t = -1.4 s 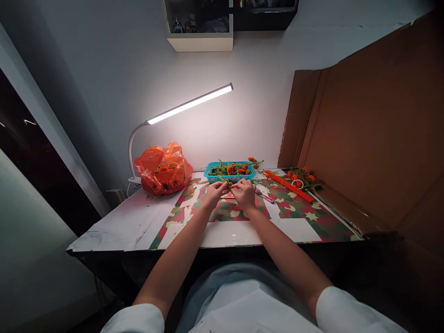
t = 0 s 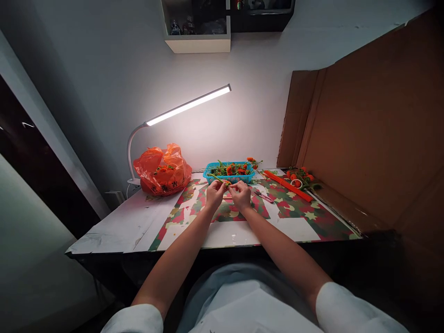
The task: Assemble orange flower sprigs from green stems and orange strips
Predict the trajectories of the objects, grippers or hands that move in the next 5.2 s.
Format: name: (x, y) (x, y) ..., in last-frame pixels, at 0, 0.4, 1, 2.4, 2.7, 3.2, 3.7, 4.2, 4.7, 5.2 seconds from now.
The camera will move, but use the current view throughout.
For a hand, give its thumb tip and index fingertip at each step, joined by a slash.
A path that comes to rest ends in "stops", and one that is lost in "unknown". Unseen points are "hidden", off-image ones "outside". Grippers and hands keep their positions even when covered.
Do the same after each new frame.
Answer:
green stem with orange flower strip: (226, 183) (226, 182) (229, 188) (230, 188) (230, 192) (229, 188) (228, 192) (227, 188) (229, 189) (229, 193)
left hand: (228, 182)/(226, 185) (227, 182)/(227, 186) (229, 188)/(224, 194) (230, 188)/(226, 196) (231, 190)/(226, 198) (229, 187)/(225, 190) (232, 189)/(233, 187) (227, 183)/(226, 181) (227, 183)/(226, 185) (228, 184)/(226, 186)

